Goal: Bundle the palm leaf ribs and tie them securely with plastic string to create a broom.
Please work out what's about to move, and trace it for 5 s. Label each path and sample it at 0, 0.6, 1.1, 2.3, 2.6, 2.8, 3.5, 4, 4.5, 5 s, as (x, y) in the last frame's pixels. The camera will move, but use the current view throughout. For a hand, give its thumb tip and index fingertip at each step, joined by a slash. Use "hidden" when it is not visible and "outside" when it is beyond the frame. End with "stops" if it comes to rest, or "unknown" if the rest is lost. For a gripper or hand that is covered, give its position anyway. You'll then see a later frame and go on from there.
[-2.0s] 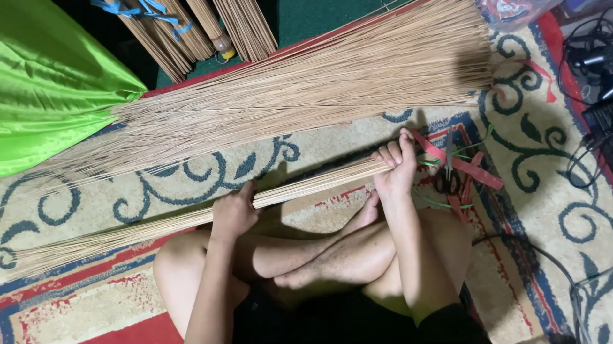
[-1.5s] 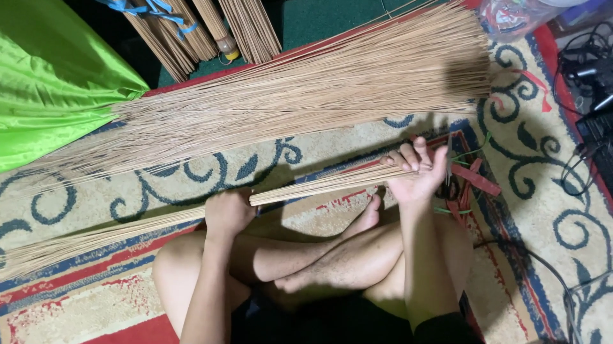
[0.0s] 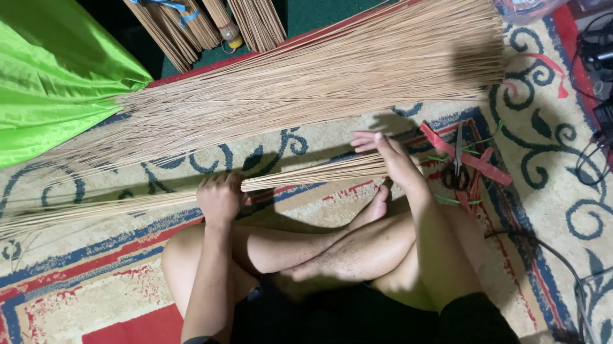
slim bundle of palm leaf ribs: (190, 197) (188, 199) (195, 197) (215, 183) (215, 181) (210, 175) (219, 203) (217, 198) (214, 201) (210, 197)
left hand: (241, 177)/(238, 180) (234, 189)/(228, 186) (242, 186)/(239, 195) (255, 174)/(251, 174) (254, 174)/(252, 174) (251, 168)/(245, 170) (273, 190)/(266, 190) (270, 187)/(265, 178) (278, 190)/(268, 190) (278, 188)/(264, 187)
right hand: (378, 133)/(354, 133) (354, 176)/(365, 167) (351, 172)/(352, 139) (332, 148)/(326, 164) (328, 153)/(322, 169) (332, 153)/(330, 173) (408, 120)/(400, 105) (406, 131)/(407, 151) (415, 119)/(407, 134) (421, 117)/(412, 118)

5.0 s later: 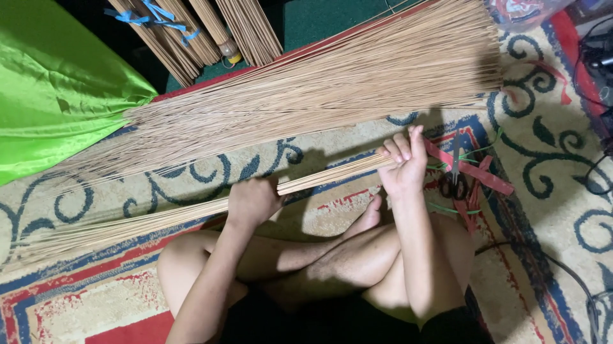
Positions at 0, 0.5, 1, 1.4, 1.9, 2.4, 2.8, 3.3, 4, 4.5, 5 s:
slim bundle of palm leaf ribs: (216, 206) (198, 206) (191, 206) (193, 212) (194, 202) (194, 203) (193, 198) (204, 218) (203, 217) (205, 216) (206, 210)
left hand: (283, 198)/(270, 197) (263, 202)/(246, 203) (257, 207)/(245, 198) (257, 205)/(248, 199) (253, 199)/(245, 192) (254, 187)/(245, 193) (242, 183)/(238, 188) (259, 214)/(251, 210) (264, 204)/(253, 213) (268, 218)/(257, 217) (265, 205)/(262, 205)
right hand: (422, 127)/(414, 129) (427, 130)/(373, 115) (385, 137)/(343, 143) (430, 132)/(377, 122) (395, 135)/(344, 140) (350, 164)/(335, 158) (333, 207)/(347, 198) (350, 188)/(354, 181) (375, 146)/(338, 154) (364, 161)/(341, 170) (353, 217)/(354, 197)

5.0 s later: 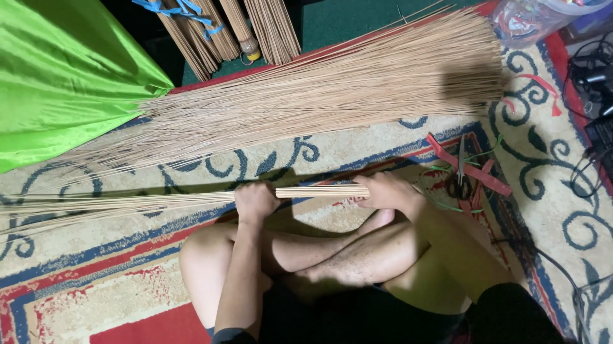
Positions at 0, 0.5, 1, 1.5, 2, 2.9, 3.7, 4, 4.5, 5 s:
left hand: (270, 196)/(266, 196) (291, 202)/(274, 196) (280, 199)/(268, 201) (279, 196)/(269, 198) (278, 191)/(271, 195) (263, 183)/(259, 192) stops
right hand: (359, 208)/(360, 189) (364, 189)/(370, 186) (394, 132)/(368, 128) (403, 128)/(359, 133) (397, 126)/(359, 136) (392, 157)/(385, 148) (395, 164)/(393, 163) (394, 163)/(390, 164) (391, 165)/(388, 162) (397, 162)/(390, 164)

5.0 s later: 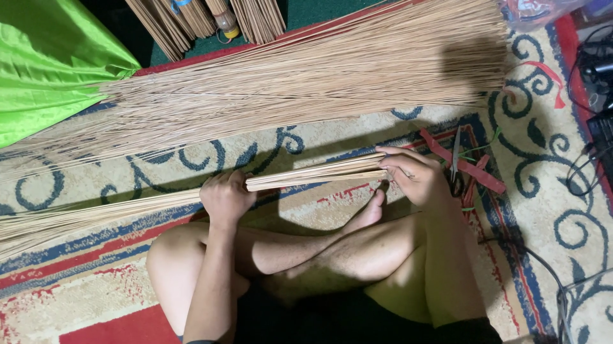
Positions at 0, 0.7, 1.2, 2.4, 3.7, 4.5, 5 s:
slim bundle of palm leaf ribs: (190, 197) (189, 197) (189, 196) (194, 191) (202, 198) (204, 197) (197, 198)
left hand: (246, 178)/(241, 186) (247, 179)/(243, 187) (248, 181)/(243, 186) (247, 176)/(241, 183) (256, 188)/(253, 192) (312, 184)/(294, 178) (249, 158)/(266, 185)
right hand: (388, 164)/(380, 167) (380, 167)/(377, 164) (390, 164)/(387, 159) (346, 204)/(352, 188) (356, 195)/(354, 180) (358, 169)/(363, 167) (358, 167)/(364, 166)

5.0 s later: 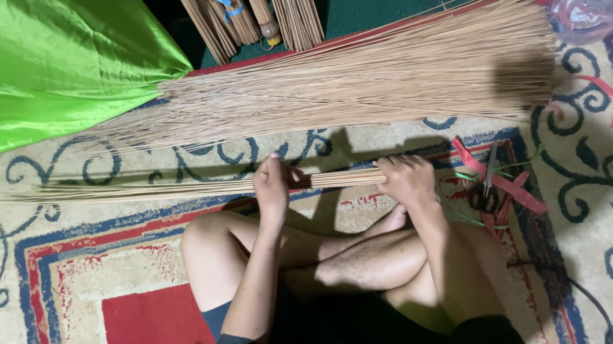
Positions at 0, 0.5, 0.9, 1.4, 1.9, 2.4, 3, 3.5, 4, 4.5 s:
slim bundle of palm leaf ribs: (225, 188) (212, 194) (219, 203) (225, 184) (222, 185) (223, 186) (225, 188) stops
left hand: (274, 155)/(287, 181) (235, 190)/(228, 179) (329, 197)/(304, 187) (345, 175)/(339, 175) (327, 173)/(327, 174) (228, 177)/(223, 188) (226, 181)/(229, 189) (309, 177)/(308, 179) (289, 178)/(284, 188) (297, 187)/(292, 188)
right hand: (381, 174)/(387, 173) (391, 174)/(397, 173) (385, 173)/(394, 172) (385, 179)/(382, 168) (373, 177)/(372, 169) (397, 154)/(406, 160) (387, 174)/(391, 172) (385, 167)/(392, 168) (381, 202)/(371, 156) (453, 139)/(392, 129)

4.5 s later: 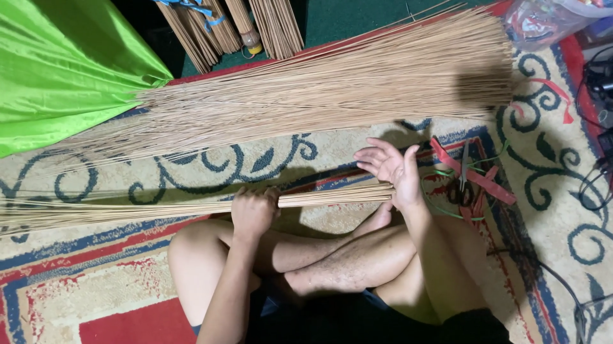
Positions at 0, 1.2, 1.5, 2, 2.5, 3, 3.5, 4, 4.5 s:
slim bundle of palm leaf ribs: (199, 206) (200, 197) (197, 199) (202, 201) (217, 201) (218, 198) (225, 197) (228, 197) (231, 196)
left hand: (277, 198)/(272, 199) (277, 196)/(273, 195) (279, 200)/(271, 201) (280, 205)/(265, 207) (307, 204)/(294, 201) (369, 173)/(367, 165) (357, 168)/(357, 174) (285, 159)/(291, 168) (107, 191)/(123, 192)
right hand: (422, 147)/(366, 139) (370, 194)/(359, 153) (385, 174)/(378, 123) (388, 172)/(395, 139) (404, 140)/(406, 135) (401, 141)/(399, 137) (401, 141)/(402, 138) (411, 136)/(412, 134) (421, 136)/(424, 134)

